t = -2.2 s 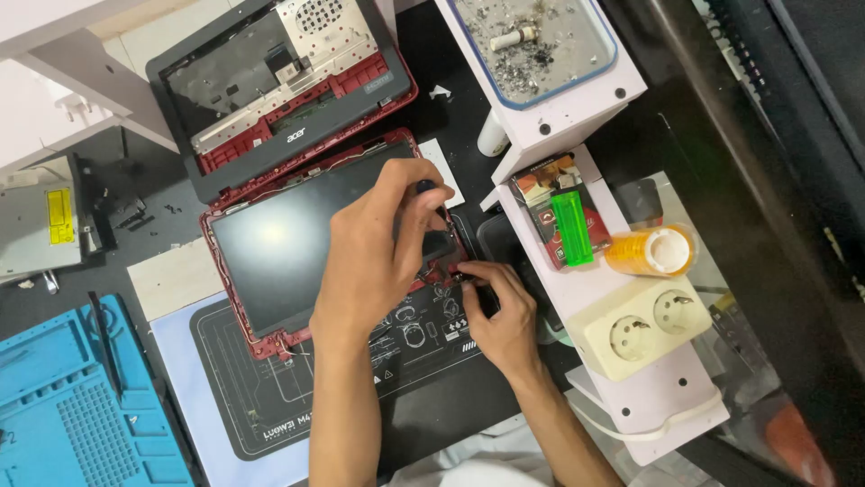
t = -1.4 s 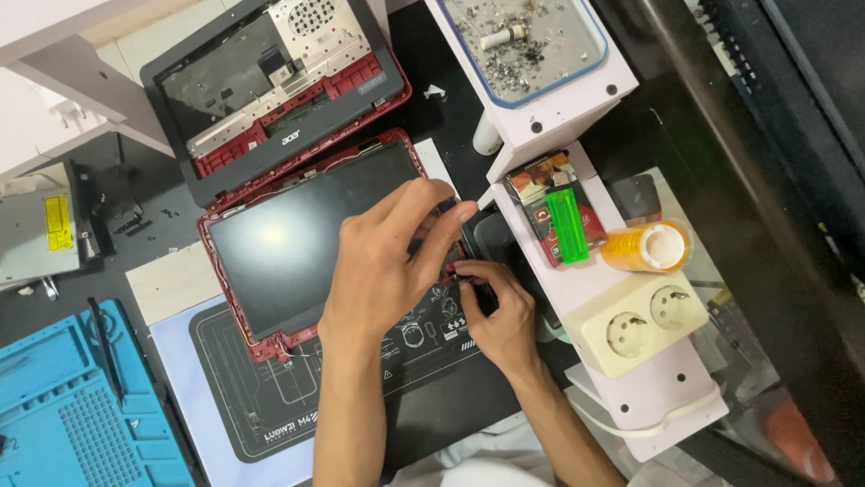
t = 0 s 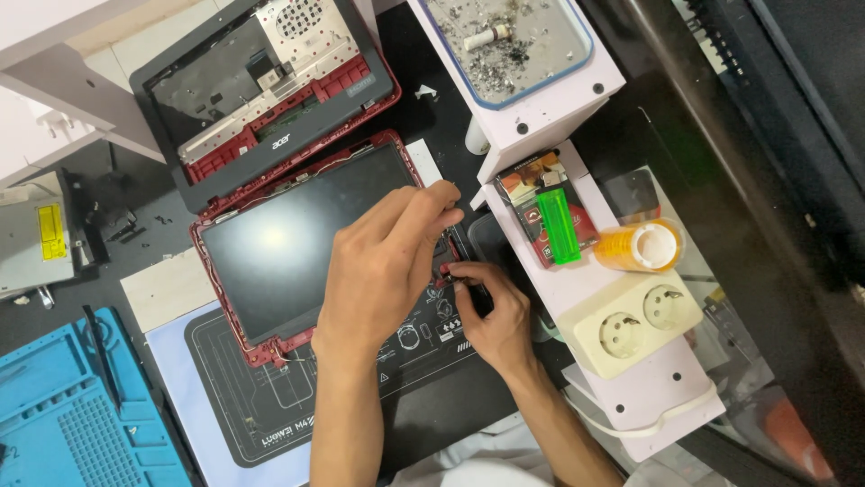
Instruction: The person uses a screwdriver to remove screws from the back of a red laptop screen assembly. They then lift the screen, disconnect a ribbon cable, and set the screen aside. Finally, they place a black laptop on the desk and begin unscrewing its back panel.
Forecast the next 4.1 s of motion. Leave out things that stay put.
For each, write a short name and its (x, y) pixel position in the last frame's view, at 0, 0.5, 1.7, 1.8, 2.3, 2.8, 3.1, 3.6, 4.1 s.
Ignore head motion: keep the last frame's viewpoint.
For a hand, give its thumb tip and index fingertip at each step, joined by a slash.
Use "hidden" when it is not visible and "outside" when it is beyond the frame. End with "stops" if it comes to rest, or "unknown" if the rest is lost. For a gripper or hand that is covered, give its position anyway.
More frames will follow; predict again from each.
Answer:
left hand: (454, 212)/(450, 192) (454, 213)/(450, 192) (467, 231)/(456, 207) (472, 238)/(457, 216) (481, 229)/(475, 219) (455, 230)/(456, 226) (456, 225)/(460, 214) (444, 220)/(455, 209) (437, 205)/(466, 206)

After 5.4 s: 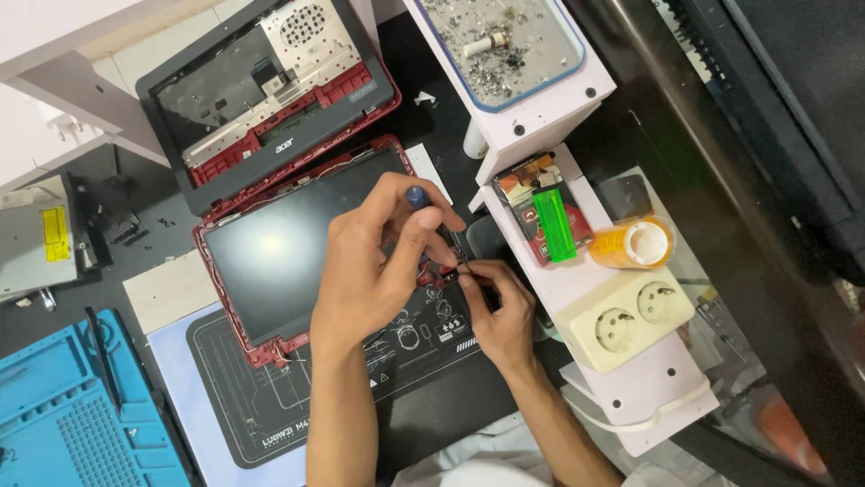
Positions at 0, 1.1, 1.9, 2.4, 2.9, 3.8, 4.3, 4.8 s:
dark blue-handled screwdriver: (419, 202) (419, 206) (446, 223) (470, 243) (467, 246) (460, 253) stops
left hand: (435, 209)/(438, 205) (439, 213)/(431, 209) (461, 233)/(450, 224) (495, 260)/(448, 251) (474, 242)/(484, 219) (480, 267)/(469, 250) (470, 256)/(483, 242) (465, 260)/(484, 244)

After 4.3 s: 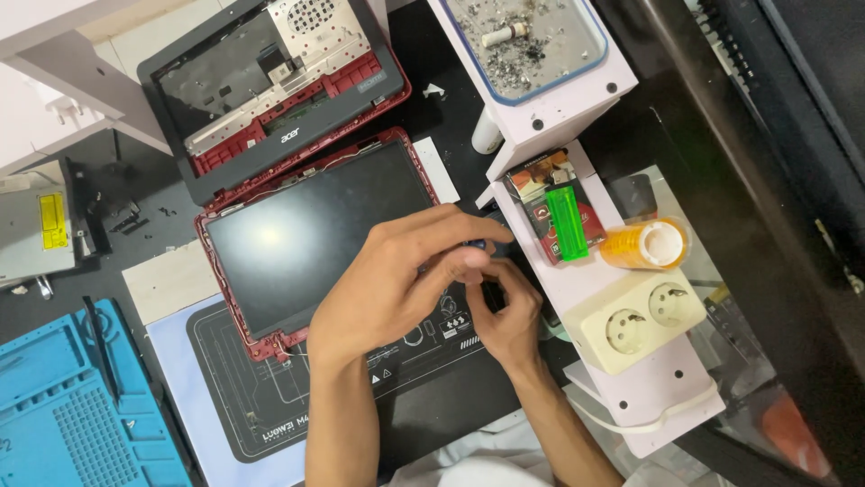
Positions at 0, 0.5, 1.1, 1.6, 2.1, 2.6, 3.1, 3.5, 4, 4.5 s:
dark blue-handled screwdriver: (477, 246) (474, 251) (463, 257) (458, 265) (459, 270) (464, 262) (461, 263) (459, 264) (415, 239) (417, 238)
left hand: (485, 254)/(498, 240) (481, 258)/(499, 242) (482, 267)/(483, 257) (487, 281)/(462, 262) (482, 285)/(465, 270) (477, 276)/(475, 264) (470, 258)/(478, 255) (489, 281)/(461, 262) (441, 241)/(436, 238) (443, 240)/(443, 239)

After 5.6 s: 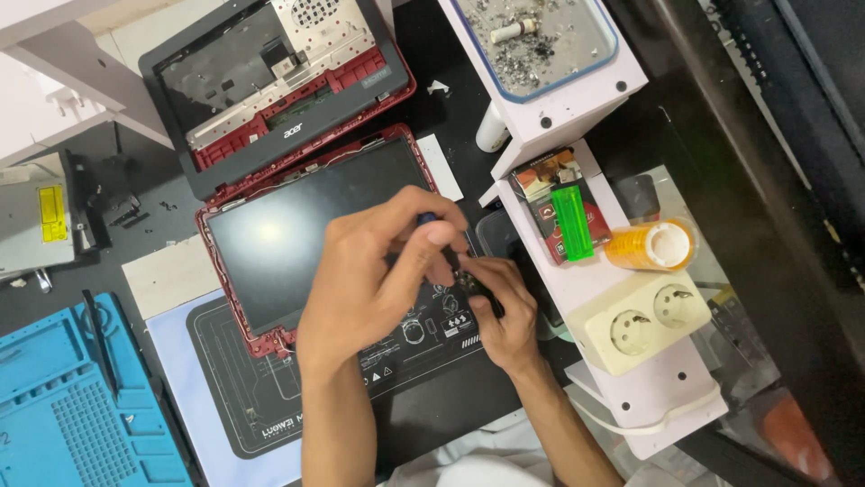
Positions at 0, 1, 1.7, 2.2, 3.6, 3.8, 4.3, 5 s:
dark blue-handled screwdriver: (428, 222) (429, 208) (452, 240) hidden (449, 264) (443, 268) (439, 264) (433, 266)
left hand: (446, 221)/(454, 226) (446, 206)/(443, 207) (461, 247)/(469, 233) (459, 260)/(469, 262) (461, 279)/(454, 259) (464, 288)/(455, 259) (452, 270)/(462, 264) (454, 287)/(432, 263)

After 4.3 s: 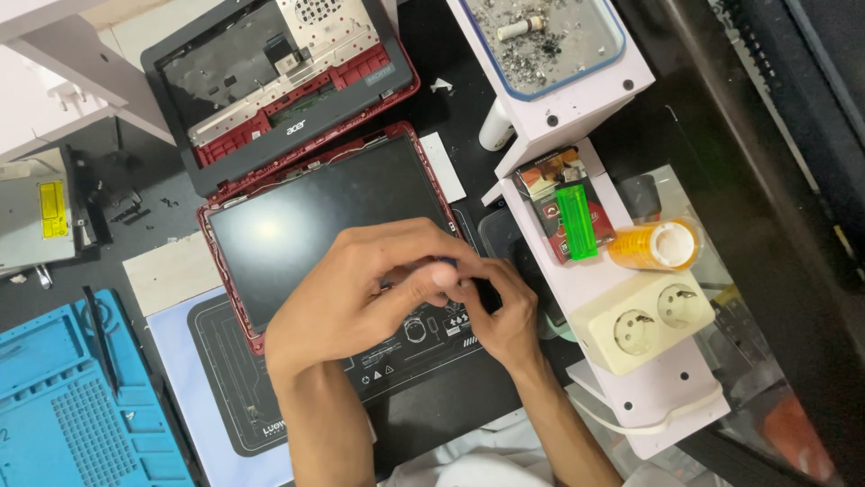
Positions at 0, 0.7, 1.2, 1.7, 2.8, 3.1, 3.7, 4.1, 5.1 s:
dark blue-handled screwdriver: (446, 262) (439, 264) (440, 264) (442, 270) (446, 262) (440, 272) (438, 265) (420, 241) (412, 230)
left hand: (460, 268)/(469, 263) (460, 286)/(438, 262) (459, 281)/(441, 260) (461, 293)/(445, 262) (460, 261)/(468, 259) (459, 295)/(441, 263) (458, 286)/(436, 260) (429, 249)/(421, 234) (409, 227)/(413, 225)

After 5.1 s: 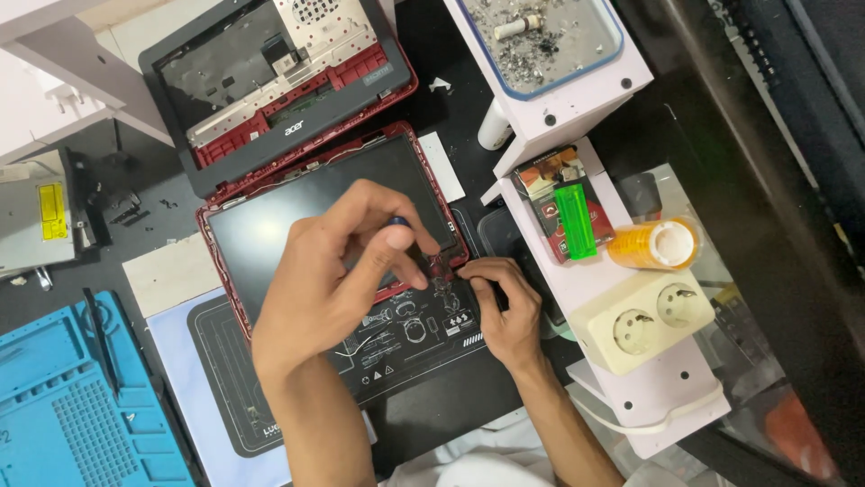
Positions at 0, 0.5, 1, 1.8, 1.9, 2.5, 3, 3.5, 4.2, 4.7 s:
dark blue-handled screwdriver: (406, 231) (439, 236) (408, 249) (103, 389) (120, 387) (153, 394) (153, 394) (153, 394) hidden hidden
small metal laptop hinge: (447, 262) (447, 262) (447, 262) (447, 262) (447, 262) (448, 271) (384, 312) (313, 239) (180, 195) (181, 209)
left hand: (405, 227)/(409, 225) (452, 241)/(447, 238) (406, 233)/(409, 231) (162, 393)/(156, 366) (189, 398)/(180, 370) (235, 401)/(221, 382) (353, 372)/(336, 338) (291, 277)/(293, 261) (155, 222)/(149, 208) (165, 226)/(164, 210)
right hand: (478, 274)/(471, 270) (470, 284)/(466, 277) (472, 295)/(468, 266) (474, 290)/(469, 284) (472, 291)/(468, 285) (465, 292)/(463, 283) (405, 340)/(392, 334) (399, 305)/(397, 271) (427, 280)/(425, 256) (444, 290)/(437, 291)

